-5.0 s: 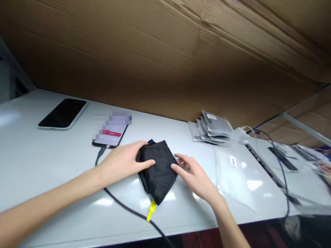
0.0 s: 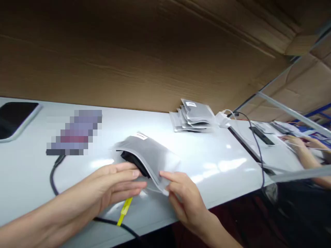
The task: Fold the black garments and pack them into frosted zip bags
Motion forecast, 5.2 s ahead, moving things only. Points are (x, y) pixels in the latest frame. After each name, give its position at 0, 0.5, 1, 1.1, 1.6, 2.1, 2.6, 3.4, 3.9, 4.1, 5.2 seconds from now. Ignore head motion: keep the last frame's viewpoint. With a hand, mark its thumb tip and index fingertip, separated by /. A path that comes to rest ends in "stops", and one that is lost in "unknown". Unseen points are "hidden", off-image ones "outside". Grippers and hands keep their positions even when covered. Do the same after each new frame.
black garment: (142, 157) (155, 165) (145, 160) (146, 156) (142, 129) (145, 116) (142, 119) stops
frosted zip bag with barcode label: (148, 160) (157, 166) (147, 161) (147, 158) (144, 130) (146, 117) stops
black garment: (198, 111) (198, 111) (198, 111) (198, 111) (198, 111) (198, 111) (187, 120) (159, 166) (164, 169) (157, 166) (144, 178)
frosted zip bag with barcode label: (198, 110) (198, 110) (198, 110) (198, 110) (198, 110) (197, 110) (189, 120) (166, 174) (169, 174) (163, 175) (187, 170)
left hand: (140, 171)/(142, 172) (146, 175)/(157, 173) (142, 174)/(138, 184) (152, 182)/(151, 170) (152, 150)/(158, 135) (153, 129)/(157, 118) (165, 145)/(165, 152) (145, 178)/(137, 186) (159, 149)/(150, 173) (167, 160)/(147, 172) (140, 170)/(116, 170)
right hand: (171, 189)/(164, 192) (183, 196)/(177, 192) (179, 179)/(174, 174) (178, 173)/(172, 168) (193, 148)/(191, 139) (210, 120)/(205, 115) (193, 125)/(193, 129) (156, 169)/(160, 176) (178, 165)/(176, 173) (174, 165)/(169, 170) (203, 164)/(210, 166)

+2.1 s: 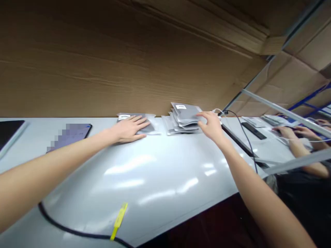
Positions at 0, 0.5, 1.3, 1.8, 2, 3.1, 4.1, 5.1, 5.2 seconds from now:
black garment: (187, 112) (177, 123) (151, 173) (157, 175) (150, 172) (136, 187) (126, 173) (143, 167) (148, 165)
frosted zip bag with barcode label: (188, 112) (179, 123) (158, 180) (162, 179) (156, 181) (181, 173) (205, 167) stops
left hand: (145, 135)/(150, 123) (155, 151)/(157, 158) (138, 186)/(130, 196) (149, 156)/(142, 180) (157, 166)/(139, 180) (130, 180)/(105, 182) (120, 170)/(115, 175) (122, 186)/(129, 174) (122, 187)/(128, 183)
right hand: (200, 121)/(195, 117) (182, 129)/(183, 132) (146, 177)/(151, 183) (171, 169)/(170, 178) (167, 170)/(163, 176) (196, 165)/(203, 167) (135, 179)/(129, 178) (166, 163)/(168, 160) (185, 164)/(188, 161)

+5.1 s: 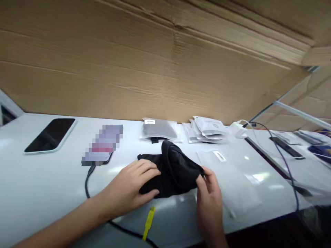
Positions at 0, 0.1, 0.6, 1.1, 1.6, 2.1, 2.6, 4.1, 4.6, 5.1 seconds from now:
black garment: (171, 171) (175, 171) (164, 172) (169, 171) (167, 177) (169, 191) (167, 185) (159, 184) (161, 184) (168, 170)
left hand: (155, 187)/(161, 176) (154, 188)/(159, 185) (149, 179)/(153, 172) (140, 172)/(140, 175) (130, 209)/(142, 216) (140, 199)/(132, 204) (141, 196)/(132, 196) unknown
right hand: (197, 171)/(196, 168) (215, 175)/(217, 172) (181, 171)/(181, 162) (220, 163)/(222, 158) (191, 189)/(182, 176) (193, 211)/(198, 228) (186, 209)/(195, 211) (217, 175)/(210, 169) (194, 207)/(185, 206) (214, 161)/(209, 155)

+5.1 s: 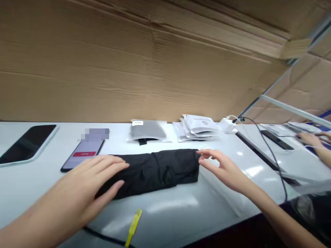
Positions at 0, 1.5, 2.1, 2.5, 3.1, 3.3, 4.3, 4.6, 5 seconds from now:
black garment: (150, 172) (148, 173) (145, 173) (145, 177) (133, 192) (135, 194) (129, 194) (120, 197) (117, 240)
frosted zip bag with barcode label: (226, 179) (226, 179) (226, 179) (226, 179) (226, 179) (226, 179) (226, 179) (226, 179) (218, 182)
left hand: (131, 186)/(140, 170) (143, 191)/(146, 190) (145, 188)/(150, 179) (127, 177)/(130, 173) (124, 175)/(121, 160) (127, 177)/(125, 176) (116, 177)/(135, 170) (120, 178)/(128, 175) (127, 211)/(141, 199)
right hand: (198, 159)/(194, 153) (175, 157)/(172, 148) (173, 169)/(172, 160) (171, 168)/(175, 150) (151, 176)/(150, 166) (145, 179)/(146, 164) (133, 185)/(135, 172) (196, 176)/(202, 166) (206, 183)/(208, 190)

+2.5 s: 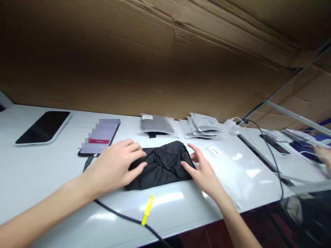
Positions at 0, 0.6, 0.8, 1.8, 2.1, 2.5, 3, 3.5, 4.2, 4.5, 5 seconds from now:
black garment: (160, 165) (149, 177) (151, 179) (153, 176) (145, 178) (152, 208) (172, 210) (170, 204) (150, 174) (143, 164) (157, 162)
frosted zip bag with barcode label: (228, 174) (228, 174) (228, 174) (228, 174) (228, 174) (224, 177) (192, 181) (183, 170) (161, 170) (152, 169) (158, 169)
left hand: (146, 163)/(146, 160) (142, 161)/(135, 148) (144, 163)/(140, 163) (145, 158)/(153, 157) (145, 161)/(149, 160) (159, 186)/(165, 180) (182, 184)/(186, 174) (181, 165)/(180, 154) unknown
right hand: (184, 159)/(187, 144) (167, 164)/(165, 156) (161, 166)/(160, 154) (157, 168)/(157, 157) (207, 168)/(211, 160) (216, 175)/(217, 181) (201, 183)/(198, 191) (181, 183)/(181, 198) (192, 203)/(183, 202) (178, 209)/(168, 208) (183, 197)/(179, 198)

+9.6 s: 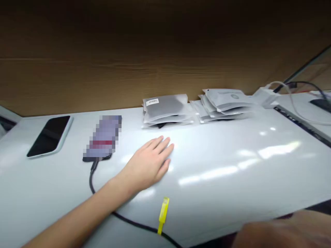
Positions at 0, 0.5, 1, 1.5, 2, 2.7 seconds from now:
frosted zip bag with printed logo: (228, 99) (228, 99) (228, 99) (229, 97) (214, 183) (204, 177)
black garment: hidden hidden hidden (229, 103) (200, 181) (188, 175)
left hand: (168, 159)/(173, 146) (171, 159)/(173, 145) (169, 159)/(174, 146) (168, 159)/(174, 147) (180, 170)/(186, 170) (193, 167)/(181, 141)

